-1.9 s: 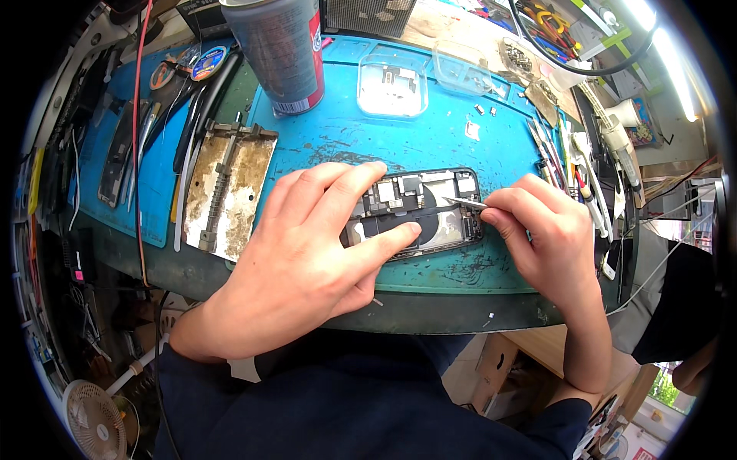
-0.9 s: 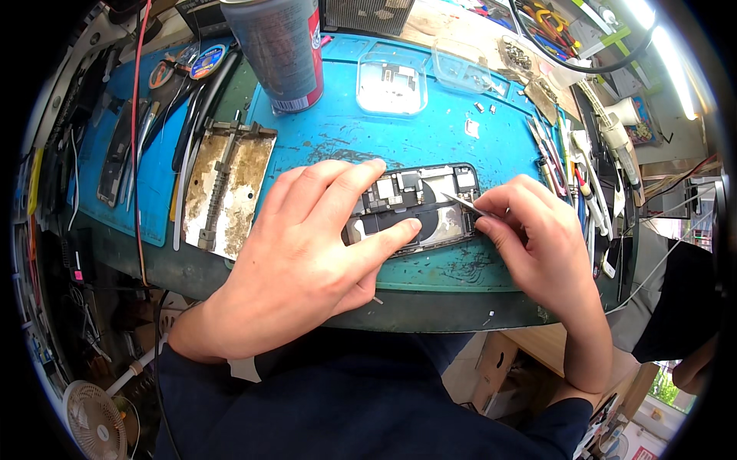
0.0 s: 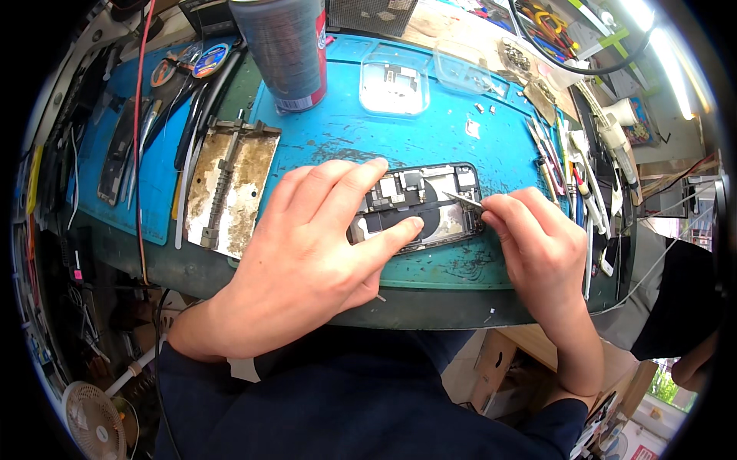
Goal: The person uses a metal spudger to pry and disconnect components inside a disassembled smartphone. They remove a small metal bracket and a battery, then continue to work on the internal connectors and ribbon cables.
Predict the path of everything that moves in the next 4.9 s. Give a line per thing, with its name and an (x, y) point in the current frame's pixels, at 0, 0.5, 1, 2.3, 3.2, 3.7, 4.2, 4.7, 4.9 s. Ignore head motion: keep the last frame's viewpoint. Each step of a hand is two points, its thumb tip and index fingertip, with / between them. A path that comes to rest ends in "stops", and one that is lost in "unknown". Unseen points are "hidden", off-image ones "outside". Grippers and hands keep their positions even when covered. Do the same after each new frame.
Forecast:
metal tweezers: (483, 208) (482, 217) (480, 216) (481, 217) (480, 213) (479, 218) stops
right hand: (489, 216)/(495, 211) (480, 224)/(488, 214) (481, 225)/(491, 215) (478, 229)/(489, 215) (489, 226)/(489, 213) (487, 229)/(487, 211) (485, 240)/(476, 216) (485, 239)/(484, 217) (485, 238)/(486, 220)

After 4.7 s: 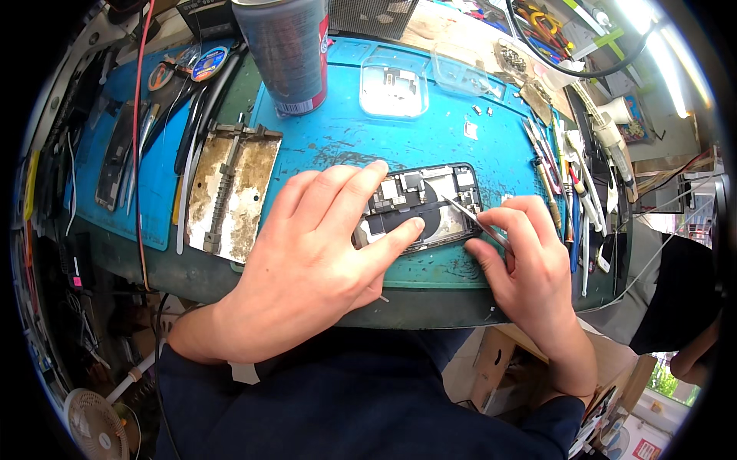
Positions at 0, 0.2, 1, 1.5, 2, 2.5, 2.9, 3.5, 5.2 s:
metal tweezers: (479, 223) (478, 220) (475, 214) stops
left hand: (362, 255)/(412, 224) (361, 256)/(411, 224) (389, 270)/(396, 198) (382, 265)/(389, 206) (381, 263)/(389, 206) (388, 269)/(392, 202) (386, 269)/(390, 203) unknown
right hand: (484, 238)/(483, 217) (484, 237)/(485, 220) (472, 230)/(482, 215) (469, 220)/(482, 213) (476, 222)/(480, 204) (474, 223)/(483, 210) (476, 221)/(486, 211) (471, 216)/(479, 208) (470, 217)/(478, 208)

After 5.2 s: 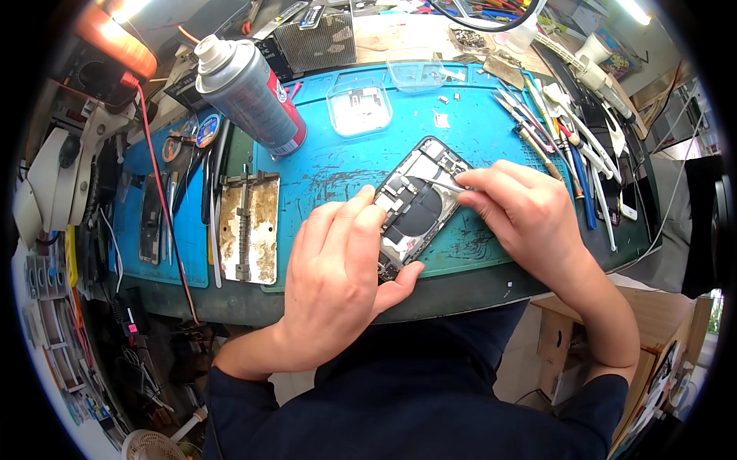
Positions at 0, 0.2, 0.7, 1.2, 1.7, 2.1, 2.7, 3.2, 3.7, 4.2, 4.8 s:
metal tweezers: (466, 192) (478, 179) (469, 327) (475, 356) (536, 251) (488, 208) (479, 202) stops
left hand: (402, 267)/(382, 206) (399, 270)/(382, 206) (409, 326)/(424, 320) (419, 349)/(426, 349) (439, 356)/(411, 369) (460, 378)/(472, 360) (388, 277)/(372, 180) (377, 259)/(371, 171) (378, 258)/(371, 169) (378, 258)/(373, 171) (376, 260)/(388, 191)
right hand: (465, 201)/(471, 190) (477, 194)/(480, 180) (478, 331)/(470, 313) (507, 337)/(480, 333) (536, 265)/(532, 235) (498, 218)/(490, 201) (494, 215)/(485, 200) (499, 209)/(488, 195) (489, 209)/(488, 194) (490, 202)/(492, 190) (488, 204)/(482, 192)

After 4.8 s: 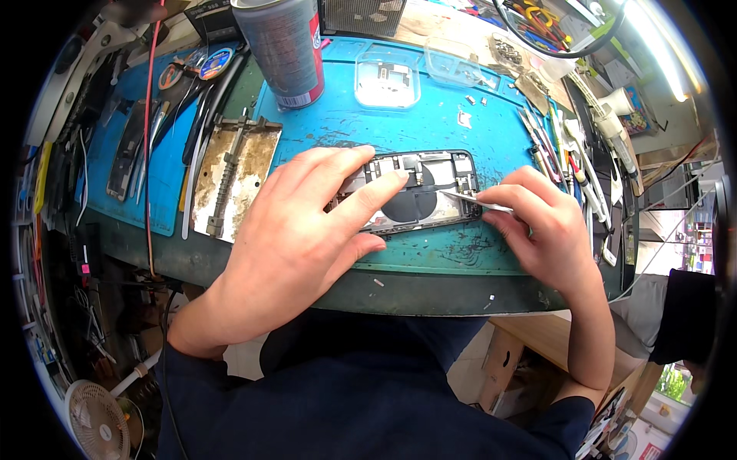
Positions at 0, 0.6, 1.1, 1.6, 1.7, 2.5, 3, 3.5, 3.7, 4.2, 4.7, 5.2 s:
left hand: (363, 243)/(397, 173) (368, 243)/(395, 158) unknown

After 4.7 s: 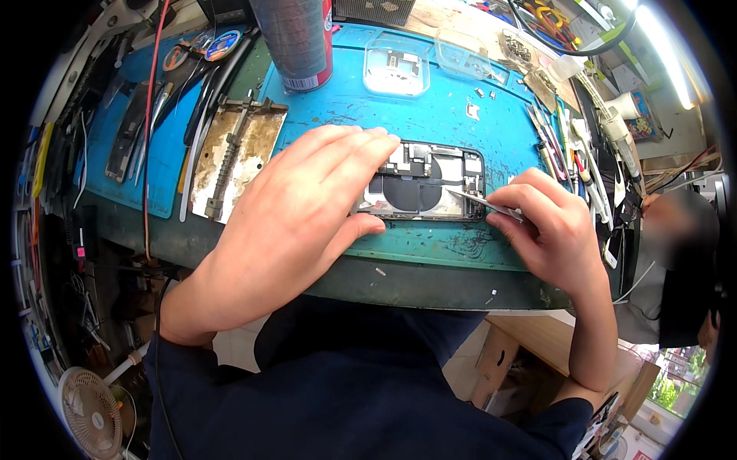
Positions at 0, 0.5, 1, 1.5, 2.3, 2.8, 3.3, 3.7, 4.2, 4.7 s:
metal tweezers: (491, 206) (496, 203) (510, 213) (490, 201) (495, 291) (511, 359) (501, 219) (489, 277) (512, 305) (485, 310)
left hand: (364, 221)/(398, 142) (433, 190)/(475, 157) (444, 191)/(508, 168) (436, 173)/(506, 147) (420, 271)/(448, 267) (402, 304)/(349, 283) (430, 355)/(458, 349) (431, 267)/(449, 255) (395, 286)/(387, 291) (422, 293)/(443, 294)
right hand: (493, 217)/(498, 204) (492, 212)/(498, 201) (486, 212)/(496, 204) (489, 208)/(497, 199) (496, 300)/(502, 271) (504, 349)/(509, 333) (512, 237)/(512, 215) (491, 284)/(495, 261) (513, 308)/(521, 295) (487, 315)/(494, 300)

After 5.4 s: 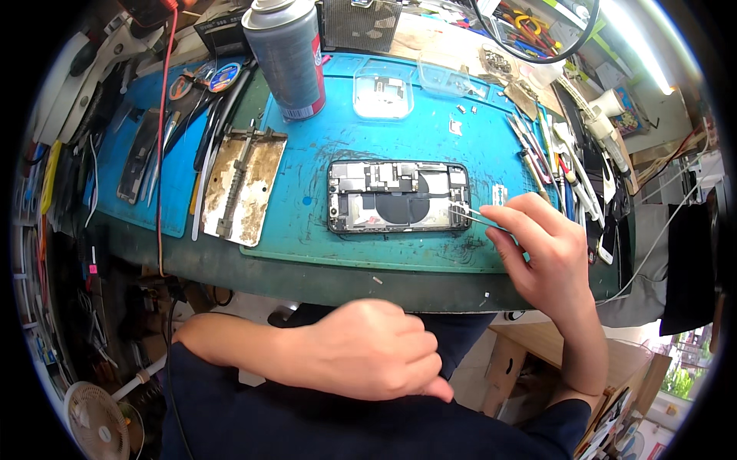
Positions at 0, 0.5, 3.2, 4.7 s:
metal tweezers: (486, 221) (470, 220) (477, 215) (473, 221)
left hand: (432, 386)/(417, 359) (415, 287)/(421, 242) unknown
right hand: (492, 232)/(491, 213) (484, 230)/(480, 216) (478, 227)/(487, 211) (479, 235)/(481, 220)

